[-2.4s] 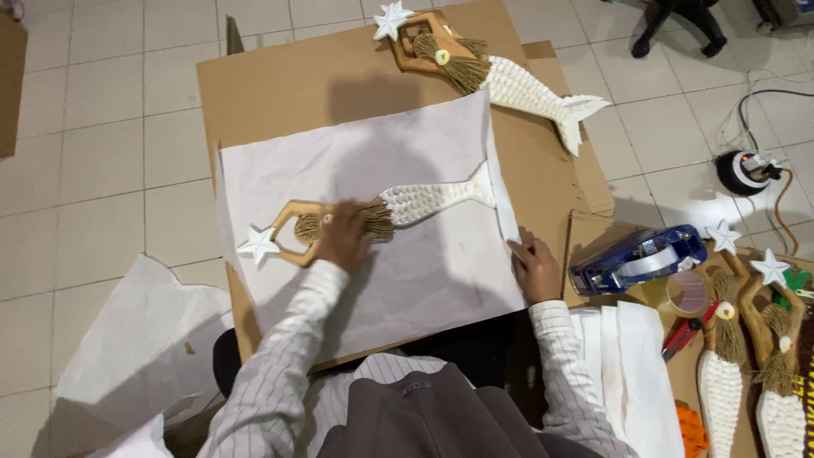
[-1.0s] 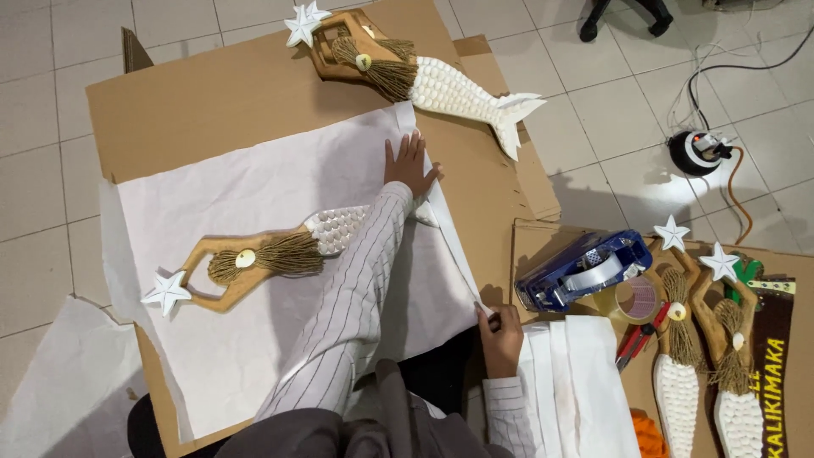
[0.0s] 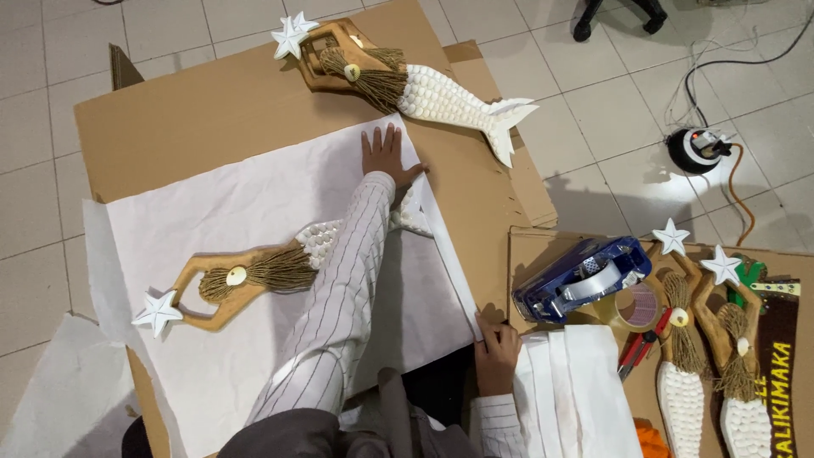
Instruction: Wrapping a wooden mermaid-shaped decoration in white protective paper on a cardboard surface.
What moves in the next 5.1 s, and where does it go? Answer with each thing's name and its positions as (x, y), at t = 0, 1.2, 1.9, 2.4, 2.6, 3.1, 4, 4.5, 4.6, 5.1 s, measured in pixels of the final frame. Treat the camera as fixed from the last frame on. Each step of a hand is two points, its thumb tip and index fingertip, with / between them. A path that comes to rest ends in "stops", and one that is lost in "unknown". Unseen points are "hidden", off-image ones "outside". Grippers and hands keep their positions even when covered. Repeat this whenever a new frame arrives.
white wrapping paper sheet: (280, 282) (277, 277) (280, 278) (280, 274) (279, 275) (272, 280) (298, 273) (294, 274) (297, 269) (292, 275)
left hand: (427, 166)/(397, 128) (449, 173)/(432, 144) (430, 169)/(420, 151) (427, 165)/(417, 144) (427, 159)/(415, 140) (422, 146)/(406, 124) (356, 186)/(358, 160) (84, 357)/(56, 344) (116, 352)/(94, 336) (157, 334)/(144, 310)
right hand: (481, 330)/(478, 316) (482, 339)/(478, 316) (414, 255)/(440, 227) (413, 261)/(440, 234) (420, 279)/(447, 252) (435, 333)/(461, 302) (456, 332)/(466, 320) (449, 282)/(446, 237) (448, 280)/(440, 233) (450, 278)/(436, 229)

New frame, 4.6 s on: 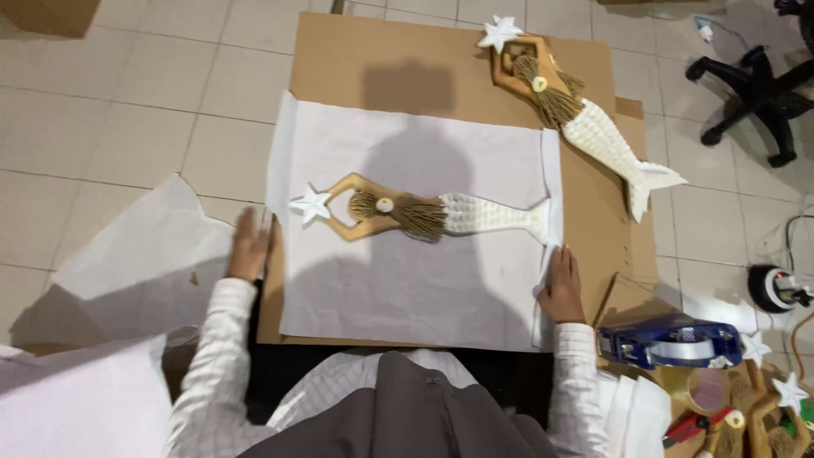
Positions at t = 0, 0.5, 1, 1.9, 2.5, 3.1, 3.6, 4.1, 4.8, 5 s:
white wrapping paper sheet: (413, 226) (420, 228) (423, 230) (423, 232) (421, 230) (425, 227) (423, 252) (421, 260) (423, 215) (422, 208)
left hand: (264, 227)/(252, 207) (298, 228)/(300, 204) (289, 241)/(308, 212) (291, 247)/(305, 220) (289, 243)/(309, 226) (285, 239)/(308, 220) (272, 261)/(289, 253) (285, 273)/(291, 260) (286, 240)/(286, 240) (287, 231)/(285, 228)
right hand: (542, 291)/(557, 247) (543, 290)/(551, 244) (568, 274)/(552, 247) (559, 271)/(548, 254) (560, 266)/(549, 255) (553, 268)/(547, 258) (555, 294)/(551, 280) (554, 290)/(554, 271) (563, 264)/(561, 269) (562, 261)/(560, 264)

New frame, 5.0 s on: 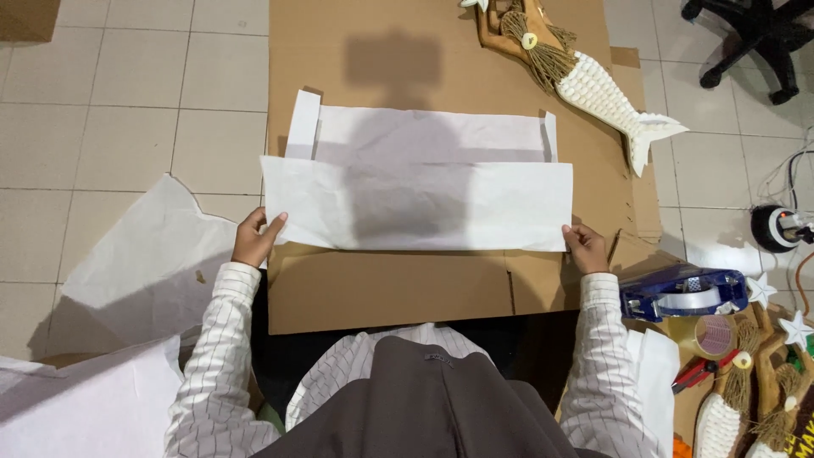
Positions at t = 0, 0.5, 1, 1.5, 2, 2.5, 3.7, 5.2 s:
left hand: (287, 216)/(285, 213) (286, 196)/(283, 197) (277, 230)/(269, 228) (278, 249)/(270, 238) (276, 242)/(265, 231) (285, 224)/(273, 216) (277, 205)/(267, 200) (297, 191)/(295, 182)
right hand: (567, 226)/(565, 229) (567, 201)/(566, 205) (561, 204)/(562, 210) (564, 204)/(563, 212) (562, 203)/(562, 210) (563, 203)/(562, 210) (565, 202)/(564, 209) (556, 193)/(553, 190)

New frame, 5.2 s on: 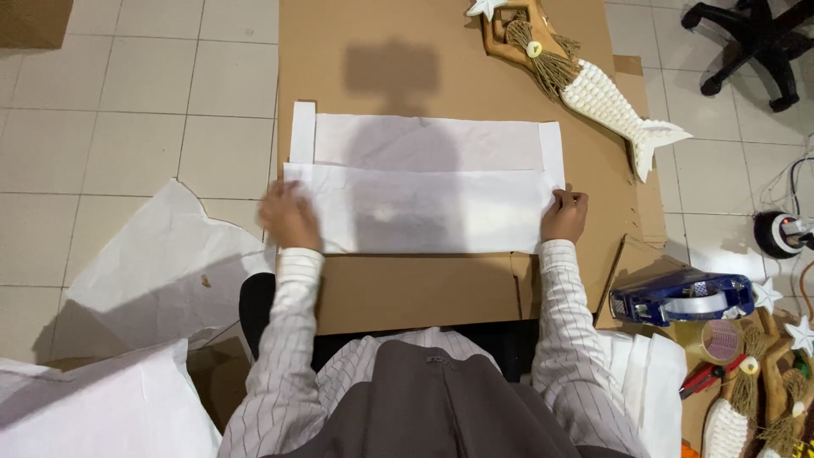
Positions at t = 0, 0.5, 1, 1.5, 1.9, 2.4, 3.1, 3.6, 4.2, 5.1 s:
white wrapping paper sheet: (424, 184) (426, 185) (422, 185) (424, 183) (425, 185) (426, 185) (426, 185) (426, 186) (420, 217) (424, 217)
left hand: (304, 198)/(302, 188) (395, 222)/(380, 195) (393, 222)/(379, 196) (385, 230)/(364, 194) (377, 231)/(354, 195) (373, 231)/(349, 195) (313, 229)/(274, 211) (297, 213)/(283, 210) (288, 243)/(273, 241) (290, 213)/(273, 203)
right hand: (559, 199)/(557, 196) (492, 227)/(509, 201) (578, 237)/(585, 237) (568, 241)/(573, 245) (571, 241)/(576, 250) (571, 234)/(588, 224) (523, 223)/(540, 200) (554, 226)/(578, 216) (548, 251)/(564, 235) (546, 216)/(560, 209)

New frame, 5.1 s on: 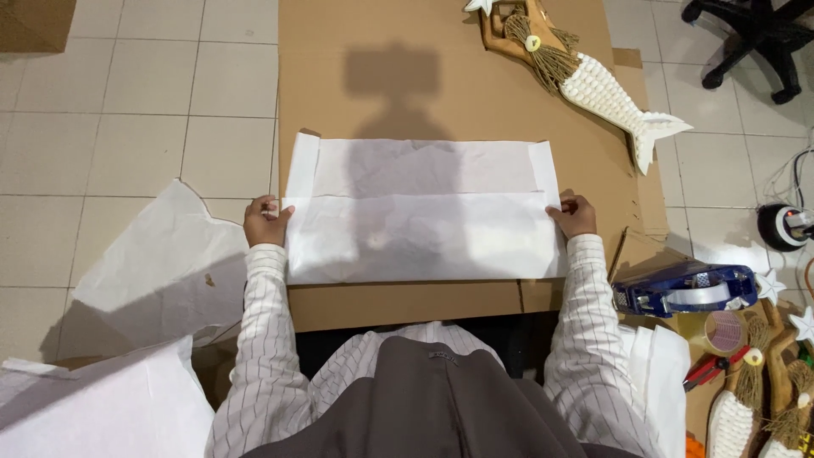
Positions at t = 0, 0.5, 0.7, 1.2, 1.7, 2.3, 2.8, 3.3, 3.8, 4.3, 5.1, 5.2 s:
white wrapping paper sheet: (425, 210) (425, 208) (424, 208) (422, 209) (420, 209) (421, 209) (419, 209) (420, 209) (423, 210) (423, 214) (424, 235) (423, 235)
left hand: (292, 207)/(275, 197) (309, 194)/(300, 173) (297, 190)/(289, 173) (298, 199)/(275, 177) (296, 207)/(278, 193) (294, 203)/(280, 193) (293, 204)/(279, 196) (294, 215)/(280, 200) (292, 213)/(286, 199) (289, 218)/(285, 206) (275, 213)/(282, 213) (284, 210)/(283, 213)
right hand: (548, 208)/(562, 201) (550, 207)/(563, 202) (550, 206)/(564, 201) (550, 203)/(564, 201) (558, 198)/(565, 199) (554, 201)/(557, 201) (552, 199)/(560, 199) (544, 204)/(558, 198) (547, 204)/(559, 197) (553, 212)/(558, 201) (576, 213)/(562, 212) (567, 208)/(561, 210)

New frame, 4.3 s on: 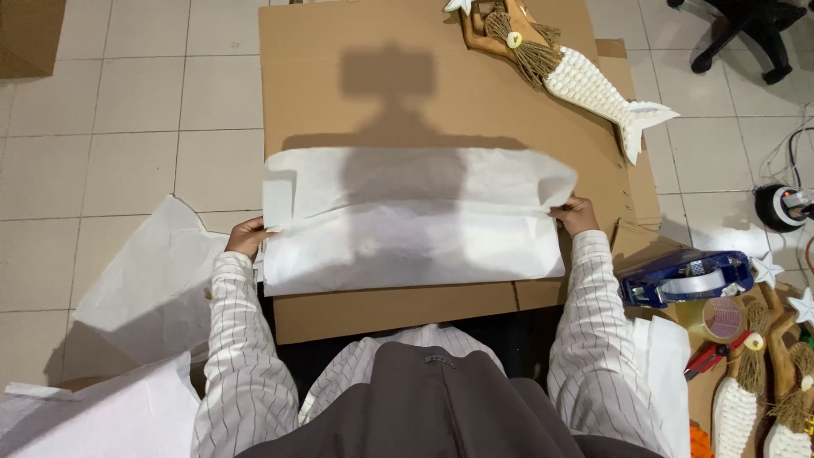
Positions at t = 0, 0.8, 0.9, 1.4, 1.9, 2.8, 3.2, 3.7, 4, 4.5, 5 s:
white wrapping paper sheet: (413, 219) (415, 240) (414, 240) (414, 245) (415, 238) (414, 240) (414, 240) (416, 239) stops
left hand: (280, 231)/(275, 218) (265, 227)/(272, 226) (273, 223)/(273, 226) (278, 234)/(271, 219) (281, 220)/(266, 200) (275, 218)/(265, 210) (324, 227)/(304, 203) (326, 226)/(306, 205) (326, 223)/(305, 204) (312, 217)/(299, 197) (300, 220)/(292, 203)
right hand: (543, 208)/(548, 197) (566, 209)/(552, 208) (556, 205)/(551, 207) (549, 218)/(553, 205) (552, 217)/(561, 202) (550, 234)/(555, 227) (556, 238)/(561, 236) (484, 219)/(492, 200) (525, 211)/(532, 196) (527, 210)/(537, 194) (523, 196)/(530, 181)

